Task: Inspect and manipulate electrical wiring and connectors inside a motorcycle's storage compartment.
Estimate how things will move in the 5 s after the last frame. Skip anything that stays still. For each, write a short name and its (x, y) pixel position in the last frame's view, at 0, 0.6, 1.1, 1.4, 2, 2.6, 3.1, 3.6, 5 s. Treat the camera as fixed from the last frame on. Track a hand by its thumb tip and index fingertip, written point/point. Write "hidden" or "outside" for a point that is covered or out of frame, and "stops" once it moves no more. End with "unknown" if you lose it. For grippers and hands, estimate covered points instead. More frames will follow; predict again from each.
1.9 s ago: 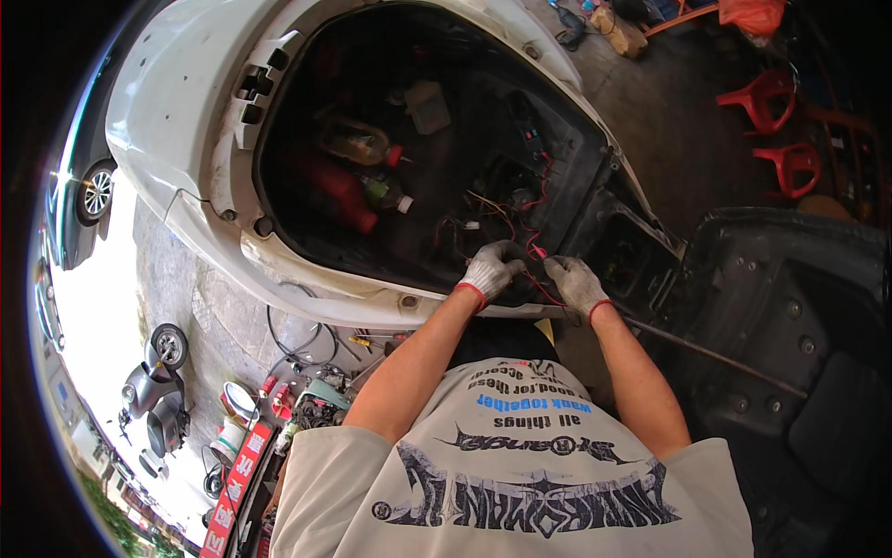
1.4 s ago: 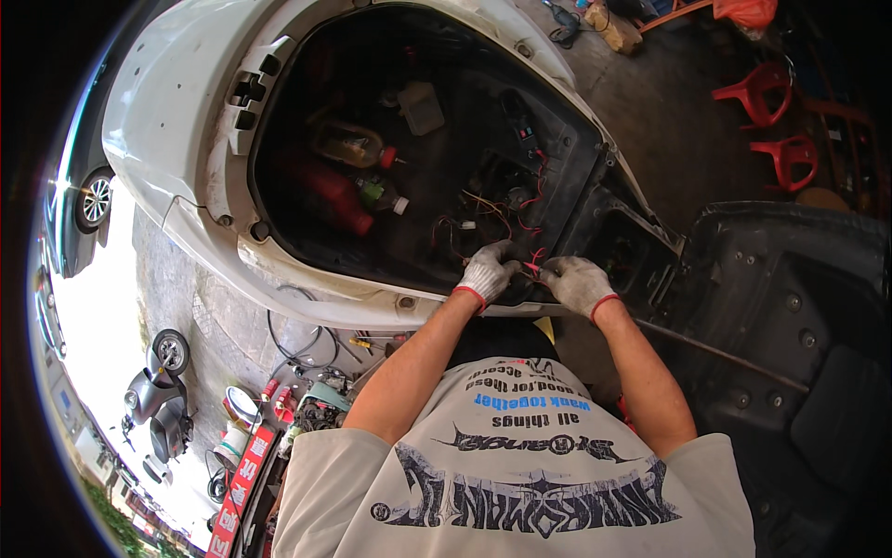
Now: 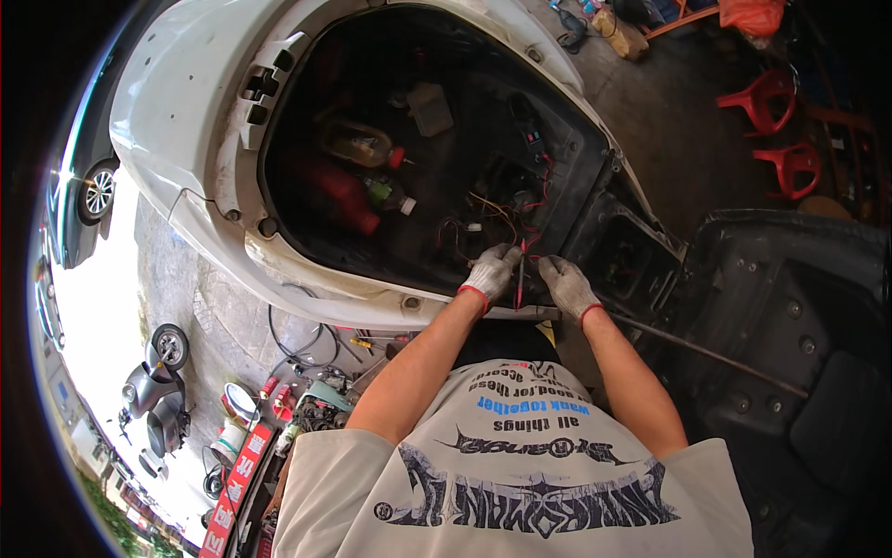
red multimeter test probe: (521, 268) (528, 262) (534, 263) (535, 262) (535, 262) (535, 263) (532, 257) (548, 249) (554, 276)
small black electrical component: (513, 289) (525, 287) (532, 285) (532, 285) (532, 285) (532, 285) (525, 287) (521, 288) (532, 288)
left hand: (521, 251)/(519, 249) (529, 265)/(524, 258) (530, 266)/(525, 255) (530, 266)/(526, 254) (531, 267)/(526, 254) (532, 267)/(525, 254) (529, 262)/(525, 254) (527, 267)/(526, 256) (530, 274)/(525, 254)
right hand: (545, 261)/(546, 261) (545, 264)/(537, 255) (544, 260)/(539, 254) (542, 259)/(540, 254) (542, 258)/(540, 254) (542, 258)/(539, 254) (538, 276)/(539, 270) (555, 268)/(556, 259) (567, 281)/(566, 273)

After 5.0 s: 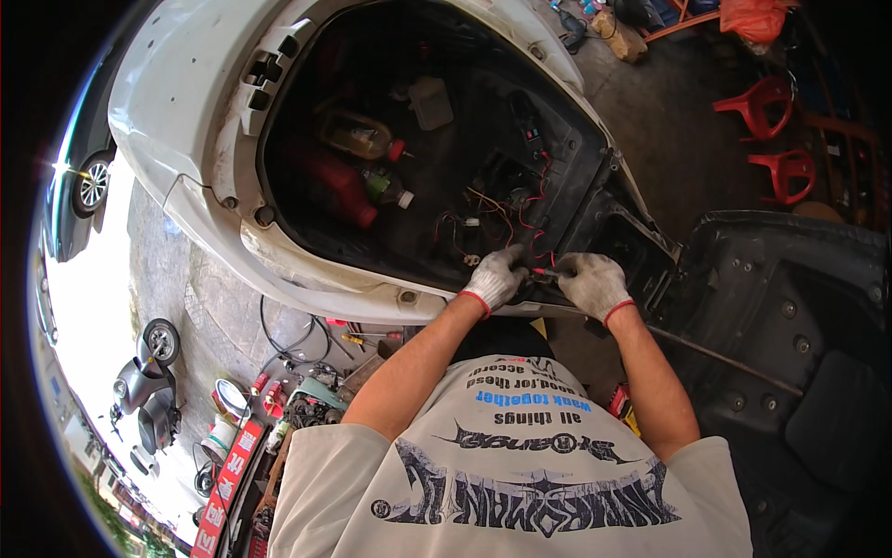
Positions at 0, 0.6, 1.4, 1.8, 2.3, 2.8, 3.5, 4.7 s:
red multimeter test probe: (549, 272) (549, 276) (552, 282) (548, 284) (537, 286) stops
black multimeter test probe: hidden hidden (577, 222) (512, 213) (493, 220) stops
left hand: (525, 270)/(520, 250) (533, 279)/(533, 264) (534, 283)/(529, 272) (535, 286)/(529, 277) stops
right hand: (563, 277)/(561, 269) (564, 275)/(564, 266) (576, 233)/(580, 213) (516, 222)/(504, 218) (489, 225)/(483, 225) (490, 229)/(481, 222) stops

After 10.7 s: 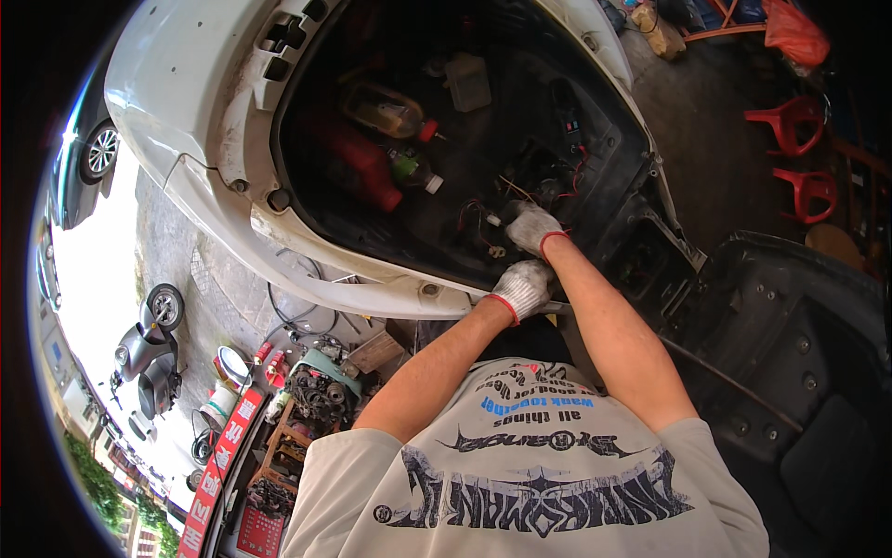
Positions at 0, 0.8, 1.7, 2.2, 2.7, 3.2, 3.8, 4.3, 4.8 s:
red multimeter test probe: (556, 285) hidden (575, 281) (574, 279) (572, 280) (575, 277) (564, 257) stops
black multimeter test probe: (510, 215) (501, 214) (567, 221) hidden hidden hidden hidden hidden hidden
left hand: (550, 287)/(551, 280) (548, 286)/(547, 279) (559, 286)/(558, 272) (555, 282)/(557, 266) (551, 280)/(555, 260) (556, 276)/(552, 257) (561, 256)/(557, 250) (560, 268)/(554, 253) (560, 269)/(557, 257)
right hand: (510, 225)/(501, 214) (495, 217)/(495, 214) (565, 230)/(565, 219) (583, 280)/(587, 263) (583, 280)/(587, 266) (590, 282)/(590, 269) (562, 271)/(569, 263) (575, 259)/(571, 249) (576, 265)/(571, 256)

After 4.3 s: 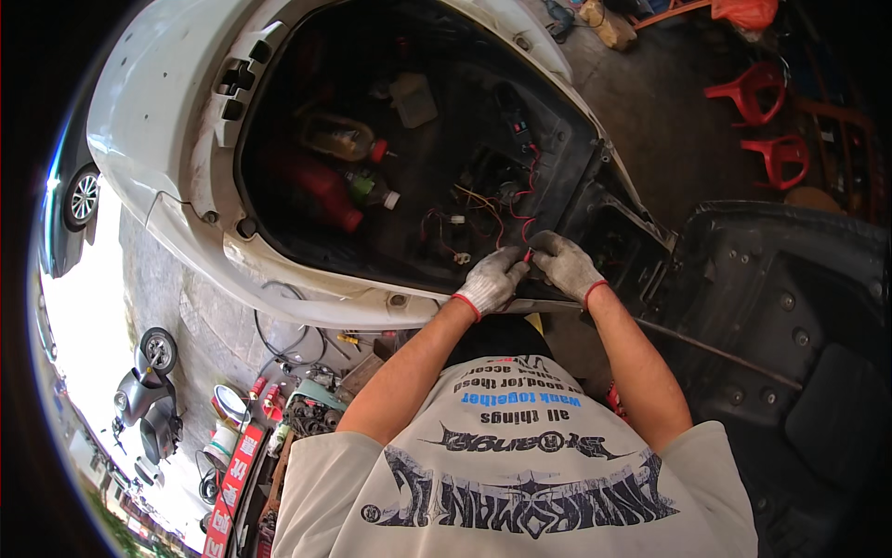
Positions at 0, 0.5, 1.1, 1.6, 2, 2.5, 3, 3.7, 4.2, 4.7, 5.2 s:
red multimeter test probe: (528, 258) (528, 260) (529, 259) (519, 253) (528, 257) (579, 241) (556, 254) (524, 277) stops
small black electrical component: (525, 280) (526, 281) (526, 280) (512, 283) (508, 280) (500, 277) (503, 278) (501, 278) (501, 278) (505, 283) (512, 288)
left hand: (524, 266)/(518, 252) (524, 267)/(521, 255) (525, 269)/(522, 257) (514, 254)/(508, 243) (511, 247)/(515, 241) (497, 261)/(496, 244) (508, 268)/(514, 264) (507, 251)/(512, 260) (509, 252)/(514, 256) (512, 256)/(515, 252) (516, 264)/(514, 252)
right hand: (537, 254)/(533, 246) (538, 259)/(534, 252) (538, 259)/(532, 253) (526, 267)/(534, 257) (522, 269)/(530, 254) (571, 254)/(580, 246) (553, 266)/(560, 260) (523, 287)/(528, 286) stops

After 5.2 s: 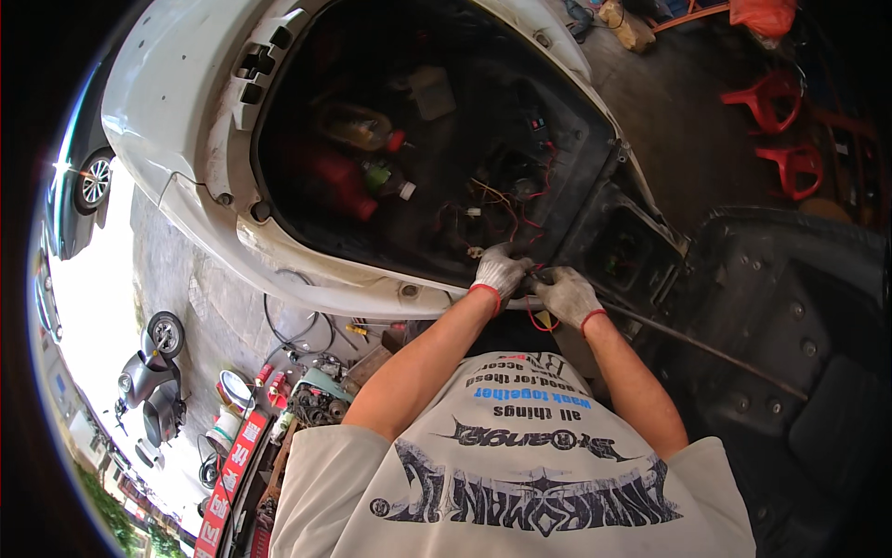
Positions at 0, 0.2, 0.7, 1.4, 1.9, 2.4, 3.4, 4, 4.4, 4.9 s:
black multimeter test probe: hidden hidden (537, 220) (496, 210) (494, 211) (495, 211) hidden (495, 212) stops
right hand: (533, 282)/(541, 278) (530, 281)/(540, 280) (537, 221)/(539, 214) (493, 216)/(490, 209) (490, 222)/(485, 212) (483, 219)/(484, 213) unknown

